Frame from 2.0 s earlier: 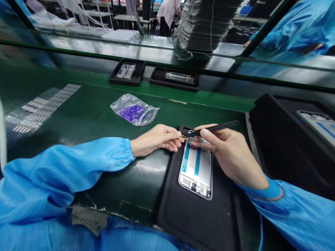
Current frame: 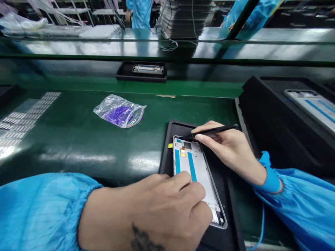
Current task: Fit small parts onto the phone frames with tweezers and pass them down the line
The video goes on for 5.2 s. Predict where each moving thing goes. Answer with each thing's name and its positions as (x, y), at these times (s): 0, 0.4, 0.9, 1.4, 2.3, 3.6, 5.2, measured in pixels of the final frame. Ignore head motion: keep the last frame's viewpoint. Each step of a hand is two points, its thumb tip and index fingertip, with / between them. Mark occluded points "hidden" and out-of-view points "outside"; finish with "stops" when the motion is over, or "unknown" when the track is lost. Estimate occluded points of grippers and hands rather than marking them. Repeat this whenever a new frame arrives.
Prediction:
black tweezers: (210, 131) (208, 133) (209, 133) (209, 132) (210, 130) (238, 128) hidden
silver phone frame with blue strips: (196, 176) (196, 177) (197, 178) (196, 177) (196, 178) (192, 167) (152, 63)
left hand: (191, 209)/(185, 217) (191, 209)/(187, 219) (187, 208)/(185, 220) (189, 209)/(184, 219) (187, 206)/(185, 219) (192, 217)/(179, 208) unknown
right hand: (195, 134)/(191, 134) (194, 136)/(189, 135) (195, 137)/(189, 134) (194, 136)/(190, 134) (194, 134)/(191, 134) (219, 128)/(216, 123) unknown

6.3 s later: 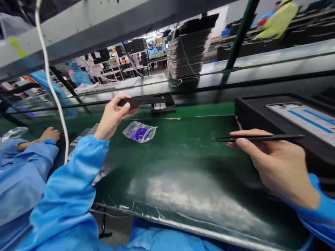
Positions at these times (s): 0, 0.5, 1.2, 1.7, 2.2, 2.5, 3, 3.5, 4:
black tweezers: (259, 138) (222, 144) (203, 135) (197, 139) (197, 140) (197, 140) (202, 137) stops
black tray: (147, 100) (205, 196) (183, 175) stops
silver phone frame with blue strips: hidden (194, 168) (190, 182) stops
left hand: (132, 104)/(129, 100) outside/(232, 235) (148, 133)/(150, 133) (145, 133)/(147, 133) (149, 135)/(149, 137) (150, 131)/(148, 134) (177, 146)/(179, 147) (176, 143)/(179, 146) (176, 140)/(175, 145)
right hand: (234, 138)/(232, 135) (213, 145)/(210, 143) (188, 138)/(189, 138) (184, 141)/(185, 143) (185, 141)/(185, 143) (185, 141)/(185, 143) (192, 138)/(192, 137) stops

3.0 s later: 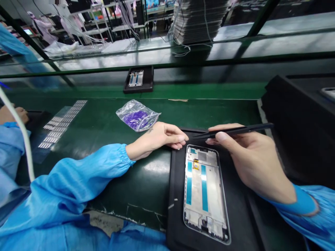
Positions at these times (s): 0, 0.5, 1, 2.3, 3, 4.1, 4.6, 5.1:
black tweezers: (230, 131) (230, 128) (231, 130) (227, 137) (219, 134) (237, 142) (226, 147) (225, 147)
silver phone frame with blue strips: (205, 190) (205, 190) (205, 190) (205, 190) (205, 190) (218, 194) stops
left hand: (189, 139)/(189, 139) (186, 134)/(189, 137) (190, 133)/(184, 137) (190, 136)/(188, 140) (186, 139)/(186, 147) (225, 247)/(208, 240) (225, 250)/(210, 246) (221, 241)/(208, 245)
right hand: (214, 131)/(211, 128) (216, 129)/(213, 127) (217, 129)/(214, 126) (204, 138)/(201, 136) (200, 137)/(199, 136) (215, 143)/(212, 145) (209, 149)/(205, 146) (210, 149)/(206, 145)

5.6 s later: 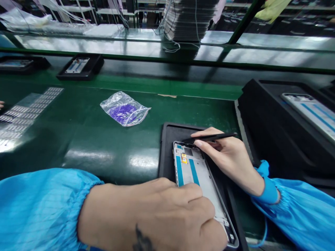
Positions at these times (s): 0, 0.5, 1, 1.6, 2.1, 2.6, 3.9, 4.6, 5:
black tweezers: (209, 137) (217, 134) outside outside outside outside (188, 134) (202, 127) (205, 124)
black tray: (202, 185) (202, 185) (192, 181) (163, 77) (143, 73) stops
silver phone frame with blue strips: (201, 187) (197, 184) (179, 165) (157, 75) (140, 70) stops
black tray: (301, 117) (301, 117) (301, 117) (302, 130) (291, 130) (293, 131) (184, 172) (179, 182) (179, 182)
silver phone frame with blue strips: (313, 113) (313, 113) (313, 113) outside (316, 127) (320, 130) (183, 151) (180, 168) (180, 168)
left hand: (209, 235)/(193, 231) (195, 221)/(185, 225) (186, 237)/(179, 222) (173, 93)/(172, 87) (269, 86)/(258, 84) (286, 74)/(274, 77) outside/(206, 203) (138, 112)/(140, 113) (138, 111)/(139, 115)
right hand: (195, 140)/(192, 141) (201, 135)/(198, 135) (322, 146)/outside outside outside outside (182, 134)/(173, 130) (187, 129)/(178, 116) (189, 125)/(182, 113)

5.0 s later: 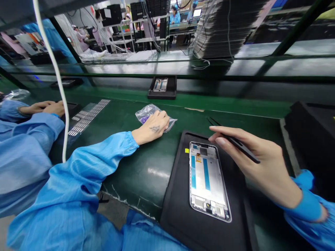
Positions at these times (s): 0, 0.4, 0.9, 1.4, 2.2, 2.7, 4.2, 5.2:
black tweezers: (234, 142) (237, 140) (222, 140) (216, 139) (229, 137) (221, 142) (228, 134) (221, 143)
left hand: (165, 123)/(166, 127) (195, 146)/(193, 148) (188, 150)/(192, 150) (189, 150)/(192, 150) (200, 142)/(196, 149) (189, 152)/(186, 159) (198, 216)/(195, 214) (203, 207)/(197, 208)
right hand: (217, 140)/(211, 129) (216, 138)/(210, 132) (207, 142)/(204, 141) (203, 142)/(201, 144) (219, 135)/(214, 134) (205, 146)/(202, 146) (216, 132)/(215, 136) (208, 145)/(205, 146)

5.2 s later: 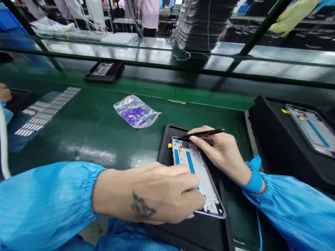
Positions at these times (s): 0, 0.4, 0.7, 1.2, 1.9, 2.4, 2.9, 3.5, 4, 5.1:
black tweezers: (203, 134) (201, 136) (202, 139) (202, 132) (203, 130) (203, 130) (202, 132) (280, 140) hidden (256, 170)
black tray: (193, 187) (193, 187) (193, 187) (193, 187) (193, 187) (193, 187) (193, 187) (189, 189) (193, 137) hidden
silver phone frame with blue strips: (195, 174) (195, 175) (196, 176) (195, 176) (195, 175) (195, 176) (195, 176) (192, 175) (201, 132) (176, 70)
left hand: (188, 201)/(181, 203) (186, 202)/(180, 202) (187, 203)/(180, 203) (184, 205)/(180, 203) (183, 204)/(179, 203) (184, 207)/(179, 203) (184, 208)/(178, 204) (185, 222)/(175, 210) (182, 161)/(180, 161) (147, 118)/(149, 118)
right hand: (191, 136)/(188, 137) (191, 138)/(186, 136) (191, 141)/(186, 137) (192, 135)/(188, 132) (192, 133)/(189, 132) (192, 132)/(190, 132) (191, 135)/(188, 133) (245, 139)/(241, 133) unknown

